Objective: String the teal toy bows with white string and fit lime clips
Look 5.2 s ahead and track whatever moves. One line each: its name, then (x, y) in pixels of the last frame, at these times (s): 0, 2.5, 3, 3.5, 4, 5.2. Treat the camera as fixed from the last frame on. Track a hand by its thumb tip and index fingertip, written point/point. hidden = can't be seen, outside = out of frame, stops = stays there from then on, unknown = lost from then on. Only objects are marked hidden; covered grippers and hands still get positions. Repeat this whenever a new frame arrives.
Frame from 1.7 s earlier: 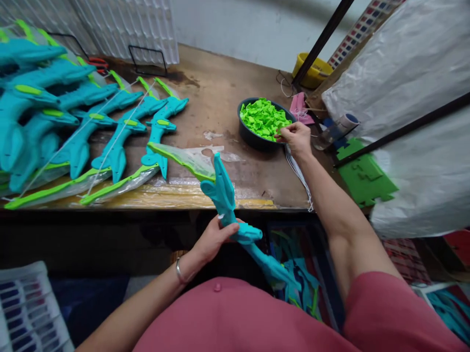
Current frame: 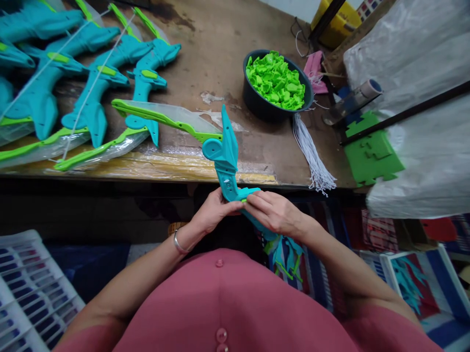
teal toy bow with lime limbs: (239, 198) hidden (267, 159) (240, 183) (198, 199) (221, 212)
lime plastic clip: (244, 200) hidden (230, 163) (239, 185) (196, 202) (222, 218)
right hand: (251, 210)/(241, 209) (304, 246)/(294, 220) (342, 216)/(310, 203) (301, 206)/(281, 202) (282, 198)/(279, 202) (299, 181)/(294, 185)

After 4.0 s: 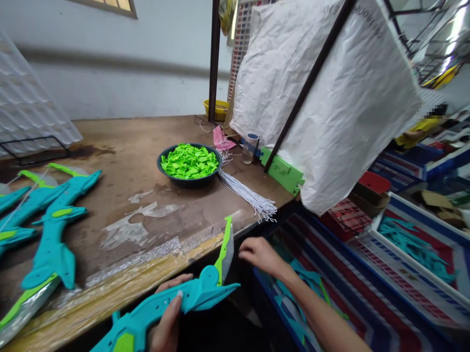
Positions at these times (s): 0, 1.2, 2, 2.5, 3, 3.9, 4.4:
teal toy bow with lime limbs: (128, 334) (165, 330) outside outside outside outside outside
lime plastic clip: (125, 343) (167, 340) outside outside outside outside outside
white string: hidden (233, 207) (218, 266) (227, 271) (282, 237) (214, 225) (213, 226)
left hand: (181, 290)/(185, 280) (207, 290)/(207, 288) (213, 328)/(211, 319) (170, 325)/(174, 309) (155, 294)/(157, 292) (163, 292)/(162, 296) (161, 293)/(164, 294)
right hand: (237, 253)/(239, 257) (240, 228)/(240, 233) (226, 206)/(227, 208) (270, 193)/(272, 192) (241, 221)/(237, 224) (218, 222)/(214, 226) (215, 225)/(213, 229)

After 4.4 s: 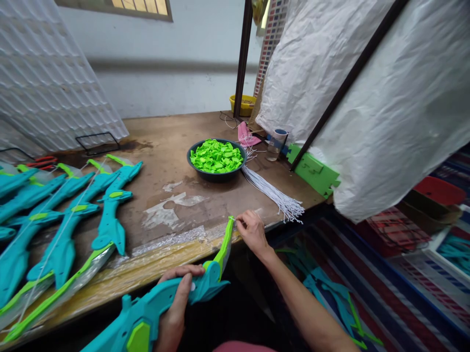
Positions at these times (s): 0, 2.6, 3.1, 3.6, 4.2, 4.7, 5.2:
teal toy bow with lime limbs: (138, 327) outside outside outside outside outside outside
white string: (236, 220) hidden outside outside outside (73, 341) (127, 306)
left hand: (192, 271)/(195, 273) (52, 310)/(90, 300) outside outside outside (88, 313)/(123, 316) (117, 279)/(140, 258)
right hand: (238, 219)/(236, 222) (219, 287)/(210, 286) outside outside outside (96, 333)/(60, 332) (120, 287)/(88, 306)

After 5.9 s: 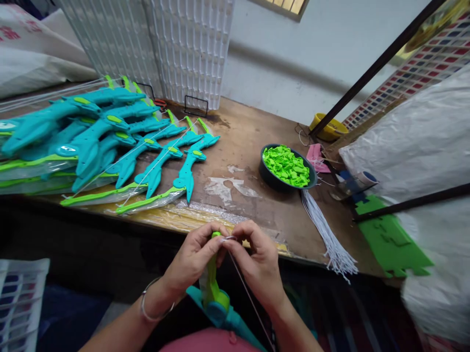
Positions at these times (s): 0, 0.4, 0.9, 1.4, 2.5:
teal toy bow with lime limbs: (236, 325) (236, 323) (239, 327) (237, 326) (243, 335)
white string: (246, 288) (245, 291) (247, 295) (246, 303) (250, 300)
left hand: (225, 237)/(227, 241) (223, 236)/(222, 245) (228, 235)/(224, 245) (228, 236)/(223, 246) (228, 236)/(221, 249)
right hand: (228, 239)/(229, 243) (227, 241)/(229, 252) (234, 239)/(232, 244) (235, 241)/(227, 239) (244, 245)/(241, 251)

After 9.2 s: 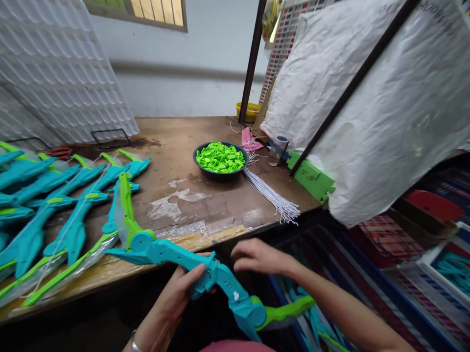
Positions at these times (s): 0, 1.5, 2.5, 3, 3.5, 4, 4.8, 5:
teal toy bow with lime limbs: (207, 272) (201, 259) (195, 246) (201, 248) (203, 253) (202, 264) (207, 268) (203, 278)
lime plastic clip: hidden hidden (213, 189) (207, 251) (206, 255) (203, 269) (211, 272) (208, 274)
left hand: (206, 261)/(212, 251) (196, 252)/(204, 248) (192, 246)/(196, 247) (200, 249)/(205, 244) (209, 257)/(211, 248) (210, 272)/(211, 262) (198, 287)/(205, 253) (198, 290)/(203, 254)
right hand: (233, 268)/(233, 260) (231, 154)/(230, 156) (212, 187)/(213, 182) (209, 256)/(205, 246) (212, 264)/(202, 250) (203, 269)/(202, 249) (207, 266)/(208, 244) (200, 269)/(200, 255)

